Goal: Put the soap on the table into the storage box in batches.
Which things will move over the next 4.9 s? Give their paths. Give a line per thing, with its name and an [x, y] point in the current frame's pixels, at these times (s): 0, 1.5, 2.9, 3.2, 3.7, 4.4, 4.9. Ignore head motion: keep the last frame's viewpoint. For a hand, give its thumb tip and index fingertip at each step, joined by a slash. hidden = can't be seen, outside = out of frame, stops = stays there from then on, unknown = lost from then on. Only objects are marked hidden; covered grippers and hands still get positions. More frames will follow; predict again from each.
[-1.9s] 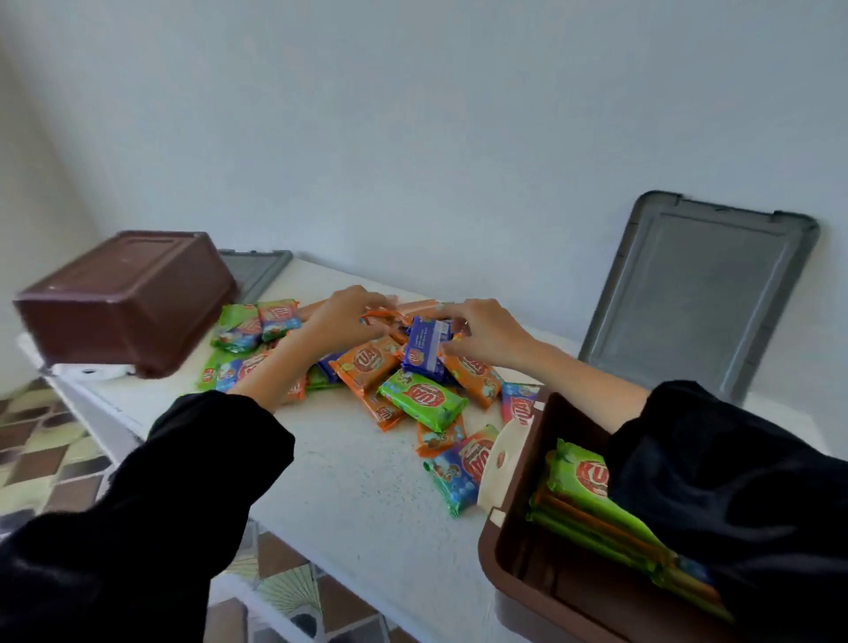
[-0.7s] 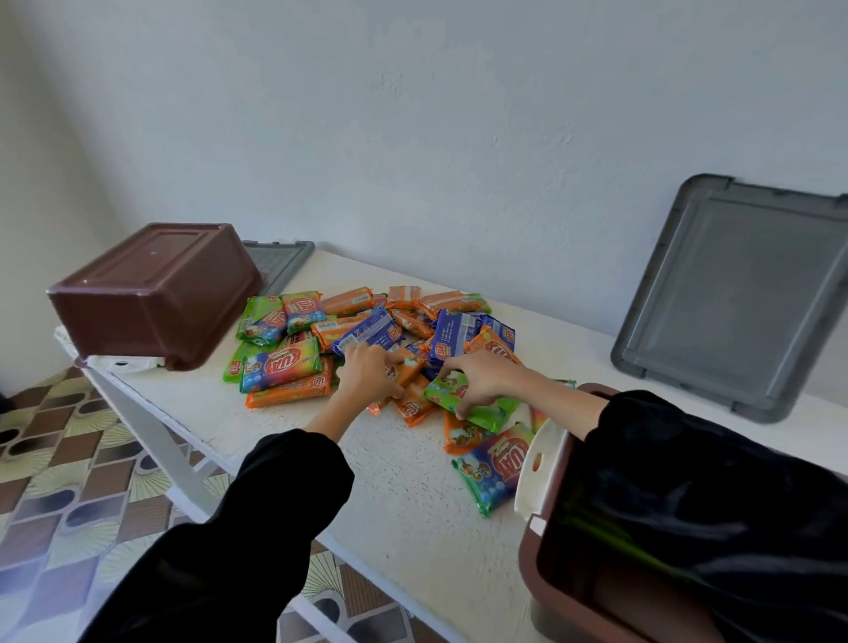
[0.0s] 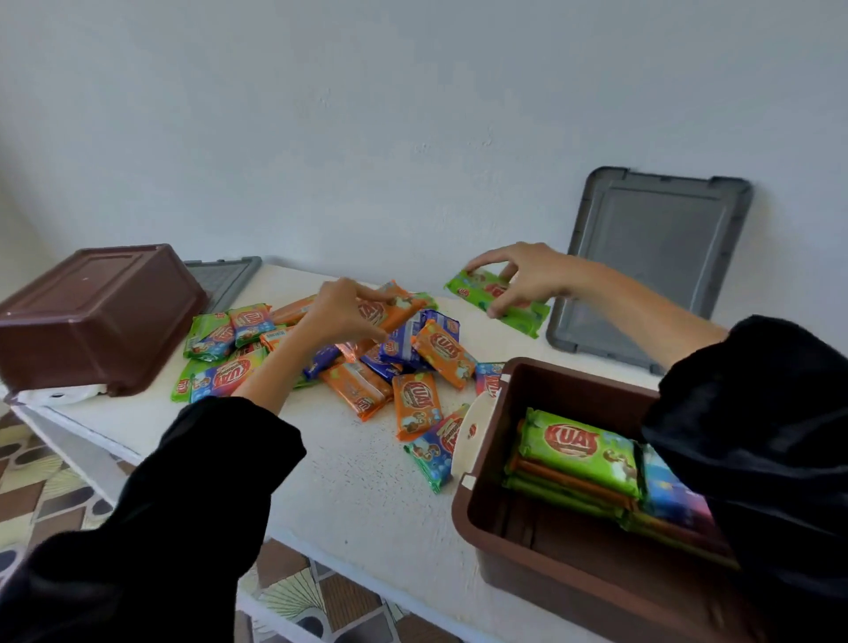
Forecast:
orange soap packet: [378, 317] [592, 443] [552, 435] stops
green soap packet: [497, 298] [700, 479] hidden hidden hidden [731, 484] [731, 484]
blue soap packet: [322, 358] [322, 358] [322, 358] [334, 326] [334, 332] [586, 446] [595, 553]
orange soap packet: [444, 351] [444, 351] [444, 351] [447, 356] [445, 345] [708, 464] [675, 582]
left hand: [394, 340]/[396, 298] [596, 473]/[656, 428] [375, 312]/[379, 293] [347, 341]/[336, 307] [349, 345]/[332, 313] [602, 488]/[642, 424] [592, 575]/[643, 528]
right hand: [484, 315]/[461, 268] [684, 496]/[655, 422] [451, 319]/[442, 271] [411, 361]/[407, 304] [429, 364]/[429, 312] [688, 501]/[634, 402] [698, 589]/[623, 498]

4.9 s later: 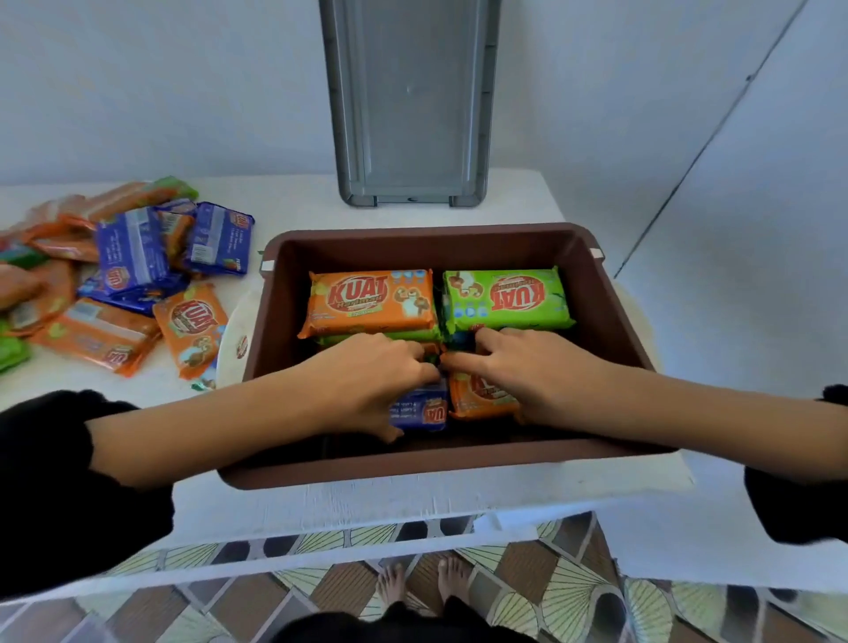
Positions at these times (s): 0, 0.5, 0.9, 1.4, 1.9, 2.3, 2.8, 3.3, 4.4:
blue soap packet: [413, 407] [411, 406] [385, 401] [385, 401] [385, 401] [385, 401] [385, 401] [385, 401] hidden
rainbow soap packet: hidden hidden hidden outside outside outside outside [265, 256] [419, 395]
orange soap packet: [193, 327] [193, 327] [193, 327] [193, 327] [190, 341] [193, 332] [152, 273] [416, 255] [478, 393]
left hand: [415, 426]/[453, 363] [411, 421]/[437, 373] [320, 225]/[336, 219] outside outside outside outside [310, 305]/[334, 209] [420, 415]/[439, 351]
right hand: [499, 396]/[431, 344] [482, 391]/[438, 361] [377, 249]/[352, 217] [100, 322]/[74, 271] [167, 352]/[169, 326] [157, 367]/[158, 300] [129, 299]/[109, 241] [423, 300]/[345, 210] [480, 409]/[433, 352]

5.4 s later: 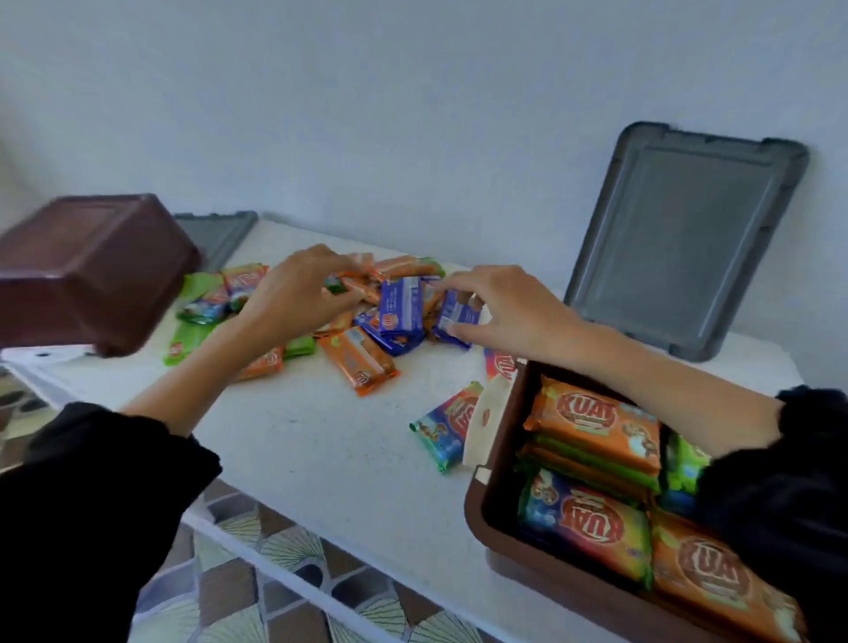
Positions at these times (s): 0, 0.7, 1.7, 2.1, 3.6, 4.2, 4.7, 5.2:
orange soap packet: [260, 363] [244, 367] [494, 328] [623, 513] [577, 505] stops
orange soap packet: [359, 359] [347, 359] [608, 345] [731, 556] [713, 577] stops
orange soap packet: [298, 304] [298, 304] [298, 304] [298, 304] [298, 304] [308, 306] [317, 308] [372, 271]
blue soap packet: [401, 306] [401, 306] [401, 306] [401, 306] [401, 306] [401, 306] [403, 306] [490, 275]
left hand: [366, 293]/[365, 268] [263, 379]/[254, 341] [513, 356]/[545, 285] [636, 556]/[683, 498] [559, 332]/[569, 323] [334, 291]/[322, 257] [328, 316]/[320, 290] [399, 279]/[393, 241]
right hand: [445, 324]/[428, 281] [354, 382]/[328, 345] [589, 378]/[548, 282] [748, 596]/[677, 471] [619, 376]/[597, 340] [398, 295]/[388, 260] [389, 337]/[382, 285] [468, 292]/[450, 241]

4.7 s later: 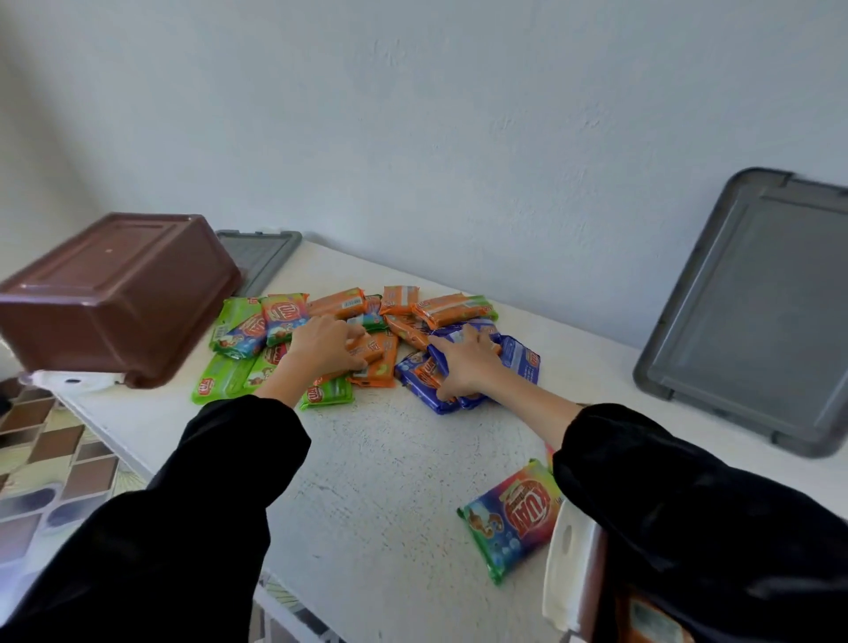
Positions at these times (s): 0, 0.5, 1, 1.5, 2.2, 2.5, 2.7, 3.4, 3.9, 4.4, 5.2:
orange soap packet: [358, 347] [429, 324] outside outside outside outside outside outside outside hidden hidden
blue soap packet: [454, 358] [567, 341] outside outside outside outside outside outside outside hidden hidden
orange soap packet: [476, 363] [476, 363] [476, 363] [476, 363] [476, 363] [476, 363] [476, 363] [456, 364] [641, 395] outside [689, 631]
blue soap packet: [518, 361] [518, 361] [518, 361] [518, 361] [518, 361] [518, 361] [518, 361] [527, 368] [789, 434] outside outside
left hand: [370, 361]/[363, 329] [460, 338]/[454, 290] outside outside [796, 483]/[770, 447] [534, 291]/[532, 280] [481, 325]/[469, 294] [477, 369]/[469, 329] [691, 442]/[708, 350] outside outside
right hand: [436, 392]/[432, 330] [541, 360]/[522, 296] outside outside [813, 546]/[774, 472] [629, 362]/[612, 321] [552, 345]/[542, 310] [491, 364]/[501, 324] [772, 465]/[726, 361] outside outside

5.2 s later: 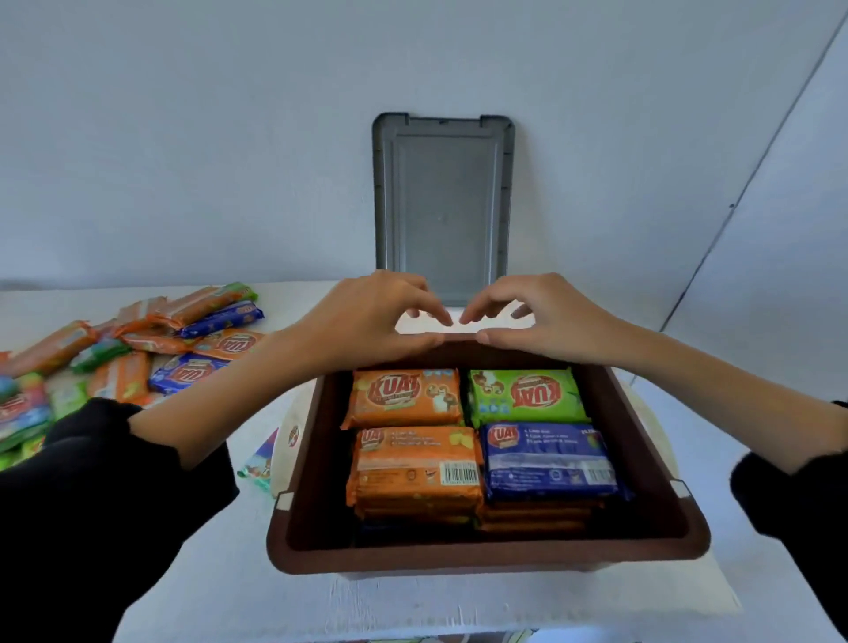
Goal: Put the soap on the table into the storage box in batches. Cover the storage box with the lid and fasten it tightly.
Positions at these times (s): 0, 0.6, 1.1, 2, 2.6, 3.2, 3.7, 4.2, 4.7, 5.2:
gray box lid: [441, 212] [441, 212] [439, 203] [481, 167] [545, 224] [461, 418] [443, 410] [457, 423] [478, 426] [467, 425]
left hand: [451, 335]/[457, 318] [411, 229]/[388, 169] [413, 238]/[390, 162] [423, 245]/[354, 92] [163, 149]/[251, 219] [339, 379]/[275, 334] [352, 383]/[254, 337] [370, 381]/[311, 333] [377, 398]/[307, 332] [379, 388]/[342, 340]
right hand: [472, 334]/[457, 319] [466, 231]/[485, 173] [466, 226]/[492, 161] [529, 219]/[590, 71] [658, 209]/[497, 199] [482, 515]/[429, 473] [540, 370]/[542, 327] [562, 435]/[582, 393] [587, 365]/[607, 330] [513, 404]/[546, 352]

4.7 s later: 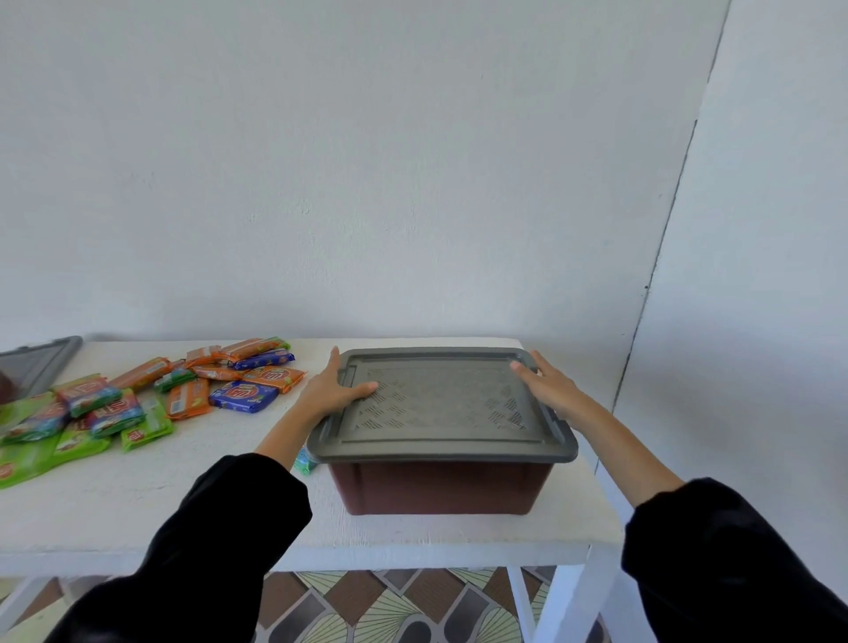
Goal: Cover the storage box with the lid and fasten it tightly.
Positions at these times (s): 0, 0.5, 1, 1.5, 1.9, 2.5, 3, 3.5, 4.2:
gray box lid: [441, 402] [435, 401] [434, 402] [436, 401] [440, 402] [433, 383] [431, 372] [435, 367] [429, 322]
brown storage box: [441, 467] [441, 467] [441, 467] [441, 467] [441, 467] [439, 452] [439, 438] [441, 435] [436, 387]
left hand: [378, 384]/[335, 347] [380, 380]/[357, 353] [399, 391]/[380, 356] [408, 396]/[390, 363] [388, 402]/[373, 370] [389, 379]/[373, 351] [398, 369]/[391, 352] [414, 371]/[414, 356] [410, 328]/[411, 320]
right hand: [509, 363]/[528, 349] [464, 387]/[489, 362] [467, 389]/[482, 359] [460, 398]/[472, 366] [489, 394]/[501, 368] [466, 369]/[486, 348] [466, 363]/[471, 346] [445, 374]/[441, 363] [436, 331]/[435, 322]

